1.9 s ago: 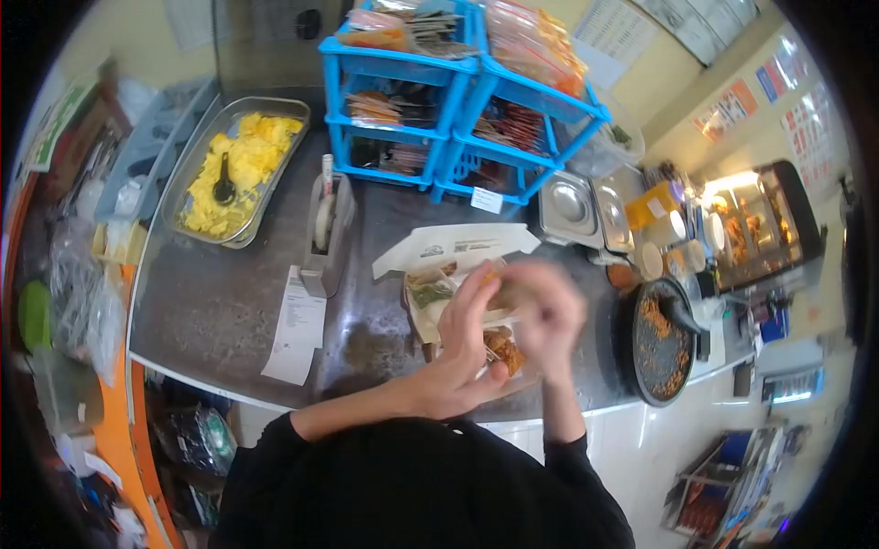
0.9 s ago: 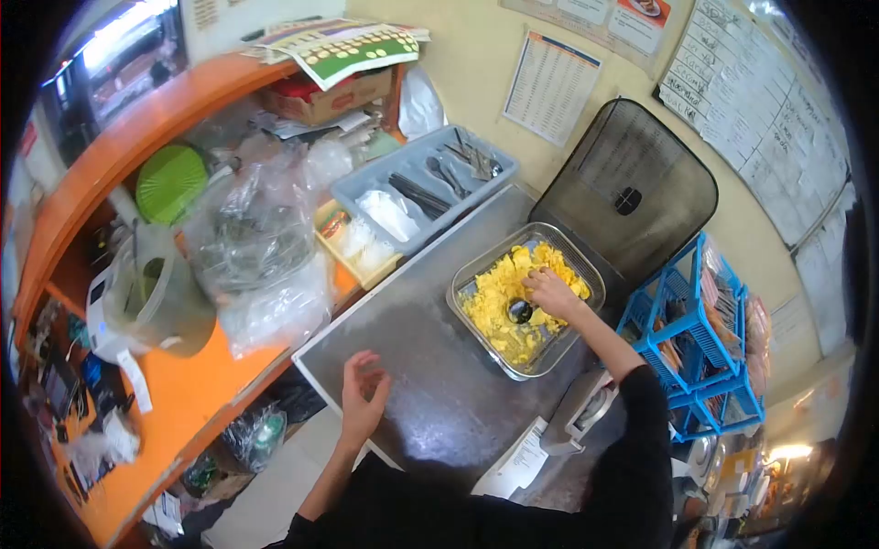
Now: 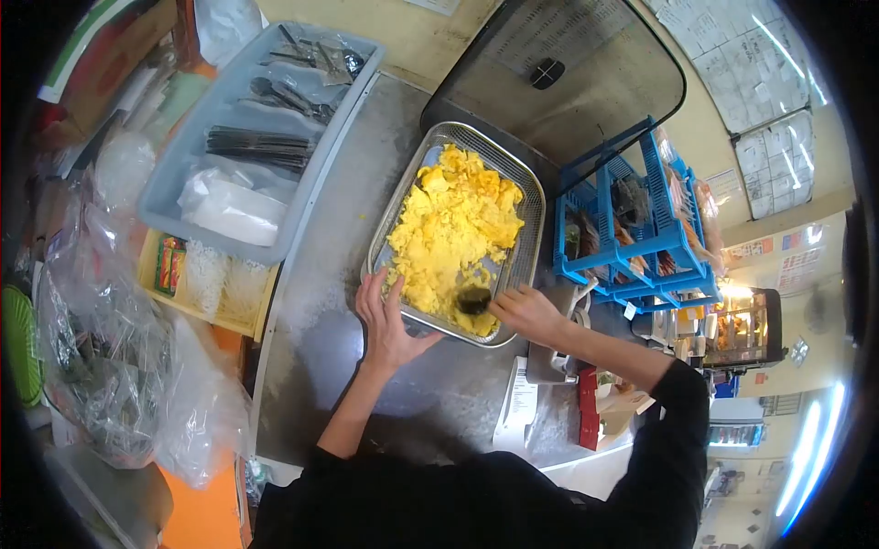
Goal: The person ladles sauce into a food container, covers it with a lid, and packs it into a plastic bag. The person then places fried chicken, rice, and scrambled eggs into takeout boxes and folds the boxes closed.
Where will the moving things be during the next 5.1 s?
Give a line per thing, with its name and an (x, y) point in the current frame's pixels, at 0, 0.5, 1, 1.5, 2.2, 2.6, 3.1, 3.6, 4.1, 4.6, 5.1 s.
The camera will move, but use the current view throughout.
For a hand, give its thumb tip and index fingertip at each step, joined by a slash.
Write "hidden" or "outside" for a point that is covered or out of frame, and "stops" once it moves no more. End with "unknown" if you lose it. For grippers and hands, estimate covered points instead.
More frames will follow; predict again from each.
black serving spoon: (479, 301) (482, 314) (399, 271) (420, 274) (608, 344) (648, 385) (630, 392) (611, 399) (450, 213) (399, 274) (399, 264)
left hand: (439, 328)/(400, 277) (440, 329)/(401, 276) (439, 326)/(379, 277) (444, 334)/(373, 282) (455, 329)/(399, 277) (464, 338)/(407, 283) (468, 337)/(408, 280) (458, 337)/(392, 278) (416, 313)/(362, 268) unknown
right hand: (507, 309)/(497, 298) (505, 344)/(501, 336) (411, 295)/(410, 292) (437, 280)/(444, 299) (616, 356)/(610, 362) (652, 389)/(648, 393) (612, 401)/(614, 400) (612, 416)/(613, 422) (464, 244)/(460, 230) (419, 295)/(417, 287) (418, 289)/(412, 281)

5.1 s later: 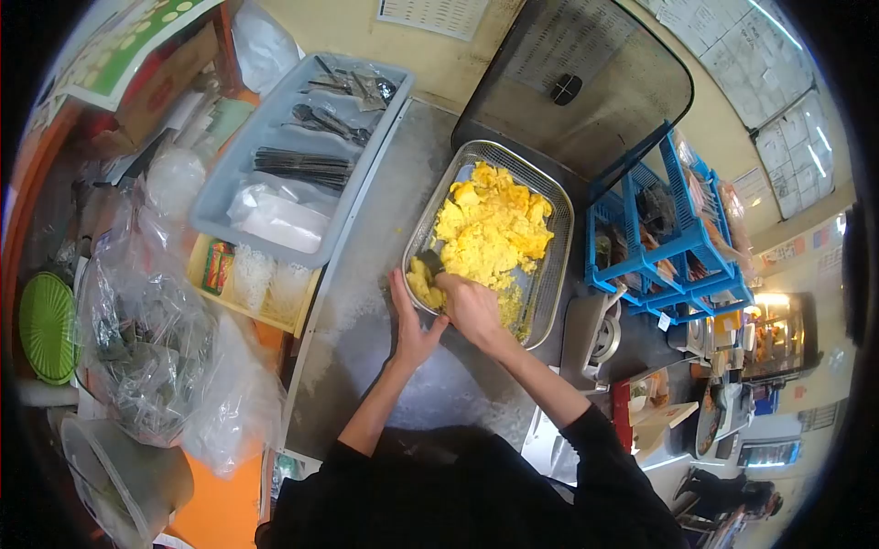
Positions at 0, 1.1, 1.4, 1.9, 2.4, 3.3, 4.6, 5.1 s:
black serving spoon: (430, 268) (626, 438) (643, 466) (633, 424) (655, 440) (505, 251) stops
dark translucent tray lid: (570, 91) (570, 91) (570, 91) (570, 91) (570, 91) (578, 83) (490, 265) (490, 265)
white paper receipt: (549, 446) (549, 446) (549, 446) (549, 446) (549, 446) (549, 446) (551, 426) (579, 433)
left hand: (453, 317)/(395, 272) (441, 305)/(399, 270) (443, 307)/(407, 272) (440, 304)/(411, 272) (436, 304)/(401, 272) (467, 319)/(423, 263) (548, 413)/(562, 400) unknown
right hand: (449, 293)/(444, 285) (655, 452)/(647, 445) (658, 476)/(651, 474) (635, 450)/(640, 445) (663, 453)/(657, 452) (643, 50)/(655, 28) (549, 456)/(545, 456) (787, 445)/(799, 428)

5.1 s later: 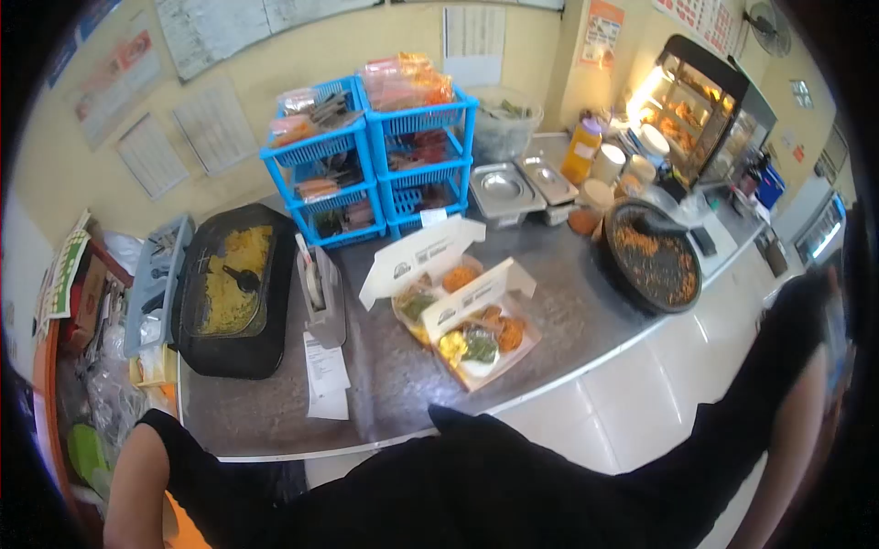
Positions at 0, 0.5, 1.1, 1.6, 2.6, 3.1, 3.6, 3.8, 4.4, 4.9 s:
cardboard takeout box: (433, 285) (433, 285) (433, 285) (433, 285) (433, 285) (433, 285) (433, 285) (444, 295) stops
cardboard takeout box: (482, 338) (482, 338) (484, 336) (474, 362) (457, 369) (438, 380) (295, 409) (248, 403) (241, 404) (241, 404)
right hand: (693, 160)/(663, 104) (648, 120)/(631, 67) (512, 285)/(497, 265) (512, 344)/(503, 329) (488, 396)/(462, 383) (457, 412)/(434, 402) (440, 292)/(438, 271) (470, 241)/(476, 221) (480, 244)/(473, 242) (477, 245)/(472, 242)

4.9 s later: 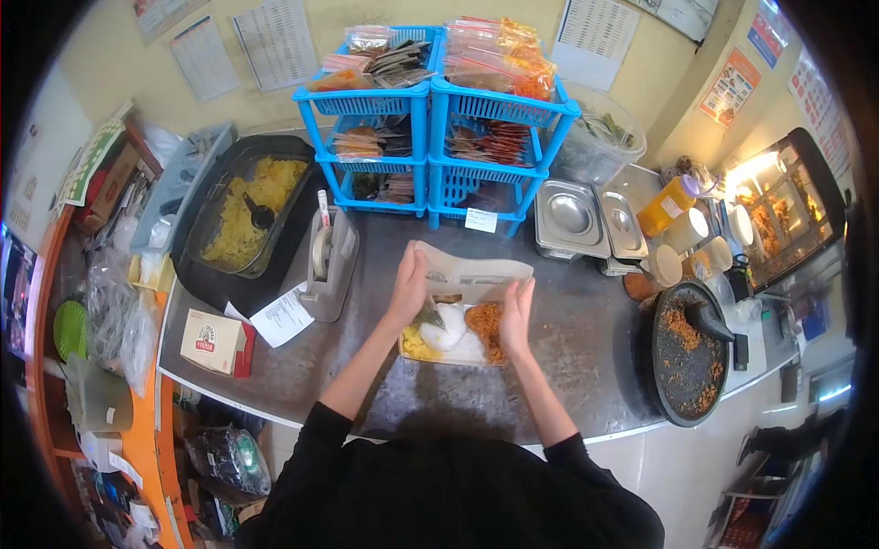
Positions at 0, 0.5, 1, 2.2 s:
cardboard takeout box: (459, 320) (459, 328) (455, 337) (455, 339)
left hand: (420, 251)/(426, 246) (401, 321)/(418, 302) (412, 355)/(418, 319) (421, 382)/(442, 355)
right hand: (514, 282)/(511, 273) (522, 329)/(508, 309) (497, 359)/(504, 319) (470, 382)/(449, 356)

